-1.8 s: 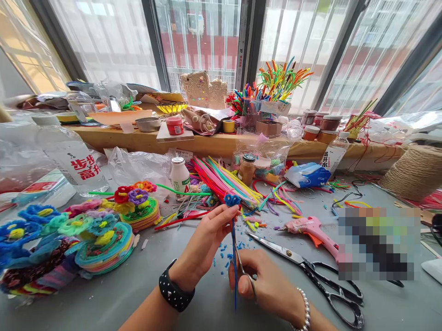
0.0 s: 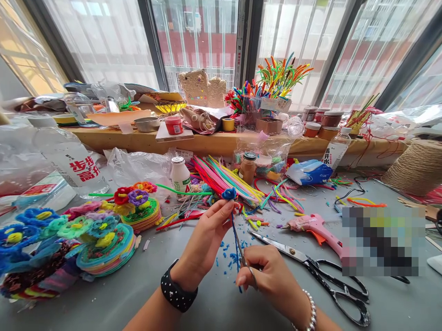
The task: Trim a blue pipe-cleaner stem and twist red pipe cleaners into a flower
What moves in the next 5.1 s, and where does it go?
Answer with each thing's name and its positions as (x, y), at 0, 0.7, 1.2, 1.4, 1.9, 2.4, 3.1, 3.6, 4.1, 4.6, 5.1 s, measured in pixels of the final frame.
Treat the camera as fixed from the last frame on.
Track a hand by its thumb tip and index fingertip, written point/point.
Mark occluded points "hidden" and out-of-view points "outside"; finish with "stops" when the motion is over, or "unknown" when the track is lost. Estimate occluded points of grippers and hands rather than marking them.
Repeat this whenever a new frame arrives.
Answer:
blue pipe-cleaner flower with stem: (229, 196) (229, 195) (232, 197) (234, 198) (230, 195) (231, 194) (255, 213) (265, 220) (265, 219) (269, 216) (269, 216)
small metal scissors: (240, 251) (240, 249) (241, 251) (241, 252) (253, 245) (256, 244) (282, 227) (286, 226) (284, 223) stops
left hand: (233, 205)/(234, 205) (231, 204)/(234, 205) (234, 206)/(237, 208) (235, 207)/(238, 209) (233, 205)/(236, 205) (233, 204)/(237, 205) (258, 230)/(255, 243) (268, 254)/(261, 258) (267, 276)/(256, 279) (270, 295)/(255, 292) (264, 298)/(252, 296)
right hand: (230, 273)/(255, 289) (232, 277)/(257, 290) (241, 282)/(249, 292) (239, 277)/(245, 290) (232, 263)/(240, 268) (234, 259)/(242, 266) (261, 229)/(259, 232) (262, 228)/(261, 230) (261, 227)/(261, 228) (265, 222)/(263, 224) (265, 221)/(264, 224)

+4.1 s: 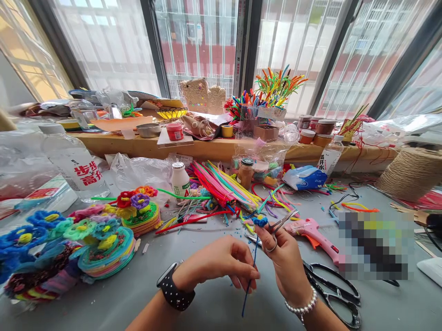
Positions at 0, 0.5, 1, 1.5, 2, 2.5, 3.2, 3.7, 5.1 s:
blue pipe-cleaner flower with stem: (260, 222) (264, 219) (264, 219) (255, 226) (236, 205) (230, 203) (233, 206) (230, 204) (248, 209)
small metal scissors: (278, 226) (280, 225) (279, 226) (271, 230) (263, 236) (254, 239) (241, 260) (242, 257) (248, 246)
left hand: (261, 277)/(252, 280) (264, 295)/(250, 293) (259, 298)/(247, 296) (258, 250)/(258, 254) (244, 219)/(243, 223) (233, 210)/(236, 209) (234, 214)/(236, 216) (233, 212)/(233, 213) (244, 221)/(238, 212)
right hand: (257, 230)/(257, 231) (261, 226)/(259, 227) (261, 224)/(260, 227) (252, 234)/(255, 240) (244, 241)/(249, 249) (243, 252)/(242, 267) (241, 289)/(241, 295) (231, 281)/(253, 284) (241, 263)/(246, 270)

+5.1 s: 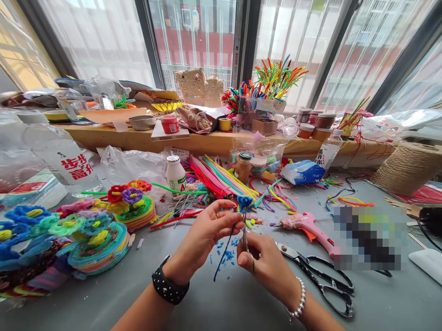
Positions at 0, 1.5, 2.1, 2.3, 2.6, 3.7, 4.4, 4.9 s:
right hand: (237, 258)/(242, 263) (235, 246)/(260, 260) (234, 247)/(260, 258) (234, 246)/(260, 259) (236, 249)/(253, 261) (235, 246)/(258, 260) (236, 251)/(253, 261) (234, 252)/(256, 262)

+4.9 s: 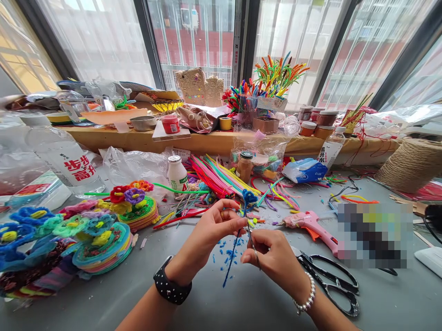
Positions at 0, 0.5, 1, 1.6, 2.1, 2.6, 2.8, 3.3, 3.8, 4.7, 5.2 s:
blue pipe-cleaner flower with stem: (249, 199) (249, 199) (254, 200) (247, 196) (246, 197) (247, 198) (242, 196) (240, 190) (226, 193) (219, 188) (214, 187)
small metal scissors: (251, 236) (250, 235) (250, 235) (251, 235) (250, 236) (252, 236) (252, 238) (255, 230) (255, 234) (233, 249) (235, 247)
left hand: (246, 220)/(239, 209) (245, 218)/(238, 208) (244, 216)/(238, 208) (244, 215)/(237, 208) (246, 218)/(238, 208) (246, 219)/(238, 207) (246, 219)/(238, 208) (237, 211)/(232, 201) (233, 207)/(224, 197) (224, 201)/(217, 194) (221, 200)/(215, 194)
right hand: (237, 252)/(260, 261) (239, 251)/(257, 261) (243, 251)/(253, 261) (237, 245)/(260, 260) (237, 252)/(256, 262) (237, 250)/(263, 258) (238, 245)/(264, 259) (244, 240)/(252, 258) (239, 245)/(242, 262) (231, 284)/(249, 287) (237, 278)/(244, 288)

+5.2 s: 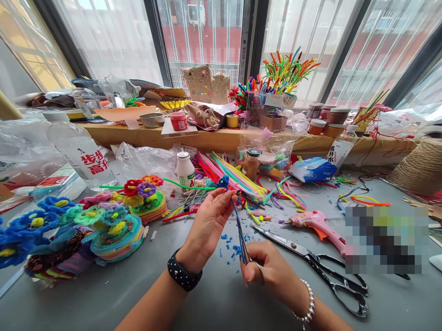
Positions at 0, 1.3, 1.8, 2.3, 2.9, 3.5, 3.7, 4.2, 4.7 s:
blue pipe-cleaner flower with stem: (223, 183) (221, 183) (232, 186) (232, 186) (230, 184) (243, 190) (241, 190) (235, 186) (231, 188)
left hand: (230, 196)/(223, 190) (227, 195)/(222, 189) (236, 199)/(229, 192) (237, 199)/(229, 192) (235, 198)/(228, 191) (243, 205)/(238, 195) (242, 204)/(237, 194) (237, 201)/(231, 192) (237, 199)/(231, 193)
right hand: (248, 270)/(252, 282) (260, 261)/(250, 279) (253, 277)/(250, 283) (254, 274)/(250, 284) (253, 266)/(249, 283) (259, 270)/(250, 282) (253, 270)/(255, 278) (240, 260)/(259, 275) (263, 277)/(246, 290)

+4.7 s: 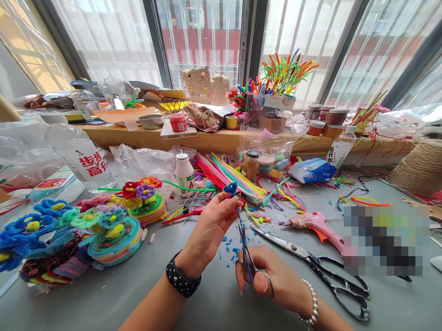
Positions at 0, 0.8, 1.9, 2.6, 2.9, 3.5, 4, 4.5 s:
blue pipe-cleaner flower with stem: (231, 189) (218, 188) (224, 189) (228, 219) (232, 229) (232, 221) (236, 226) (236, 222)
small metal scissors: (246, 250) (265, 226) (239, 248) (269, 227) (254, 234) (256, 232) (256, 230) (263, 224)
left hand: (236, 201)/(231, 195) (230, 197)/(214, 183) (232, 198)/(219, 185) (224, 225)/(228, 212) (228, 233)/(232, 220) (228, 228)/(232, 214) (232, 232)/(237, 218) (233, 229)/(236, 216)
right hand: (263, 281)/(246, 294) (271, 246)/(258, 259) (229, 282)/(259, 277) (259, 234)/(270, 258) (249, 245)/(257, 271) (247, 240)/(252, 264) (249, 241)/(250, 263) (255, 228)/(254, 254)

